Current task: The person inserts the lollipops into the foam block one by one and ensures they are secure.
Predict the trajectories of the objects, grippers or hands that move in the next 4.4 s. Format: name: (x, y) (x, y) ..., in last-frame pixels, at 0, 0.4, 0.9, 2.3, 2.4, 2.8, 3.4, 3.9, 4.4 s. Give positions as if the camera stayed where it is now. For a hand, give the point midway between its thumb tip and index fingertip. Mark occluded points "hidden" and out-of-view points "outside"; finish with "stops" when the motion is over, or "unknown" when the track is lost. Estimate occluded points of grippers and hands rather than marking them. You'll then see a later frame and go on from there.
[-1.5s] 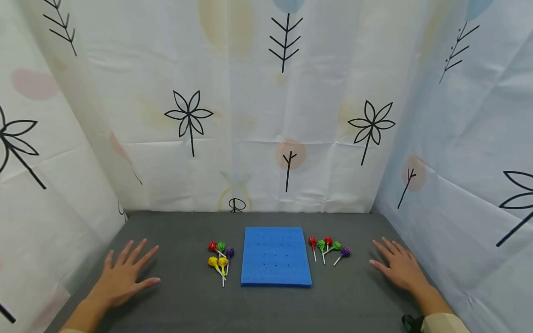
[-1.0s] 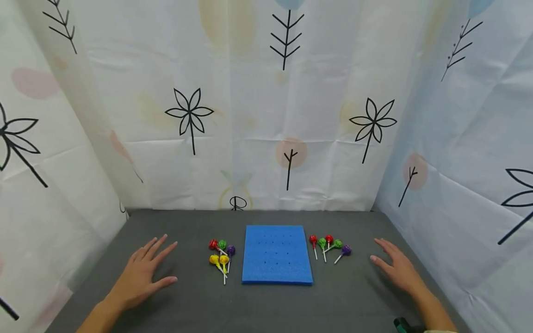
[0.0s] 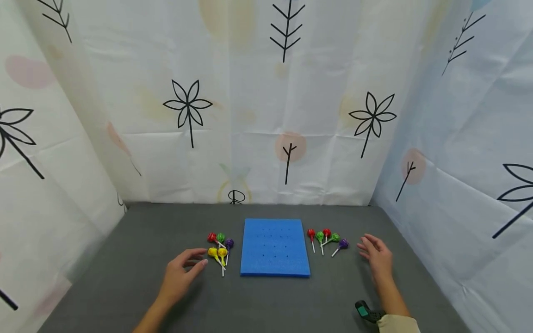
purple lollipop: (343, 245) (343, 245) (343, 245) (342, 244) (341, 244) (341, 245) (343, 240) (343, 228) (335, 215)
left hand: (204, 257) (214, 255) (222, 252) (246, 261) stops
right hand: (364, 237) (358, 234) (348, 234) (344, 242) (344, 242) (343, 244) (344, 237) (342, 225) (334, 214)

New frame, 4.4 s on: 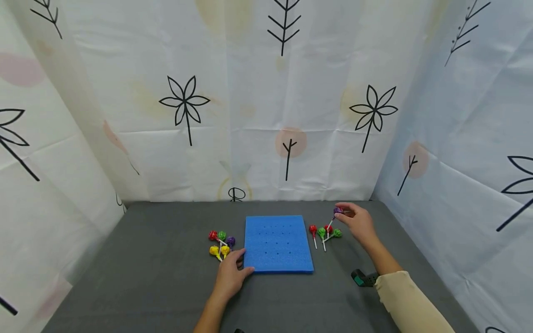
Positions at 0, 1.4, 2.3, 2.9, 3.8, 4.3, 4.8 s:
purple lollipop: (337, 212) (307, 202) (297, 212) (293, 213) (292, 217) stops
right hand: (336, 211) (305, 200) (295, 210) (292, 213) stops

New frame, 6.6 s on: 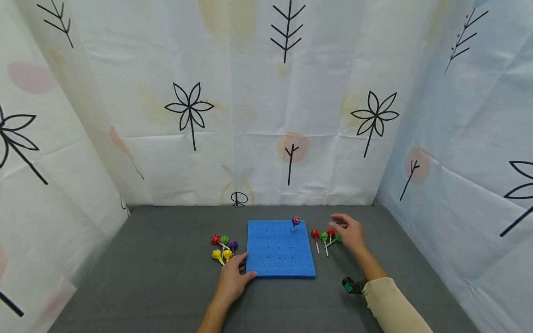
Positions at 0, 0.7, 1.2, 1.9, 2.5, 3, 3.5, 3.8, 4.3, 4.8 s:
green lollipop: (338, 239) (338, 239) (338, 238) (339, 239) (338, 240) (338, 240) (341, 243) (345, 244) (350, 246) (348, 236)
right hand: (331, 221) (338, 228) (339, 233) (337, 239) (337, 240) (338, 241) (342, 244) (345, 245) (351, 246) (351, 235)

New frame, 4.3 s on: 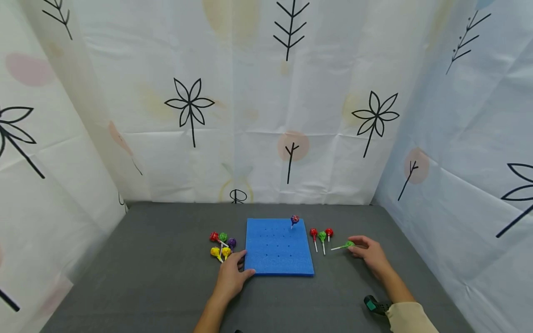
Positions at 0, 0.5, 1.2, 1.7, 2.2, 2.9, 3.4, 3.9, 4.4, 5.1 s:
green lollipop: (349, 245) (348, 235) (332, 218) (320, 215) (310, 217) (300, 222) (298, 225) (294, 227) stops
right hand: (349, 245) (350, 234) (334, 217) (322, 213) (312, 215) (301, 219) (300, 223) (295, 225) (294, 223) (292, 227)

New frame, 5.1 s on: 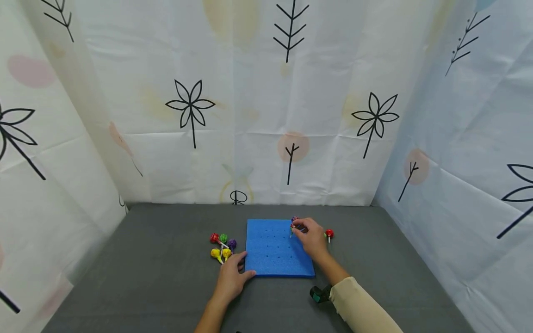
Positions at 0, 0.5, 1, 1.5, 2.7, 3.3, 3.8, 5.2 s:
right hand: (292, 228) (294, 228) (303, 222) (322, 213) (333, 229) stops

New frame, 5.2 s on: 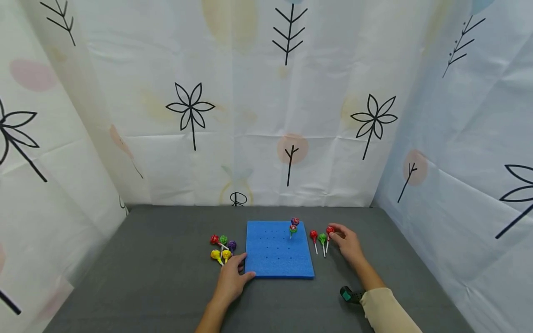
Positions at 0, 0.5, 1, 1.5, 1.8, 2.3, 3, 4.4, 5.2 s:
red lollipop: (330, 231) (324, 225) (316, 224) (306, 224) (300, 225) (294, 227) (276, 225) stops
right hand: (329, 230) (323, 225) (316, 224) (305, 225) (300, 226) (292, 228) (274, 226) stops

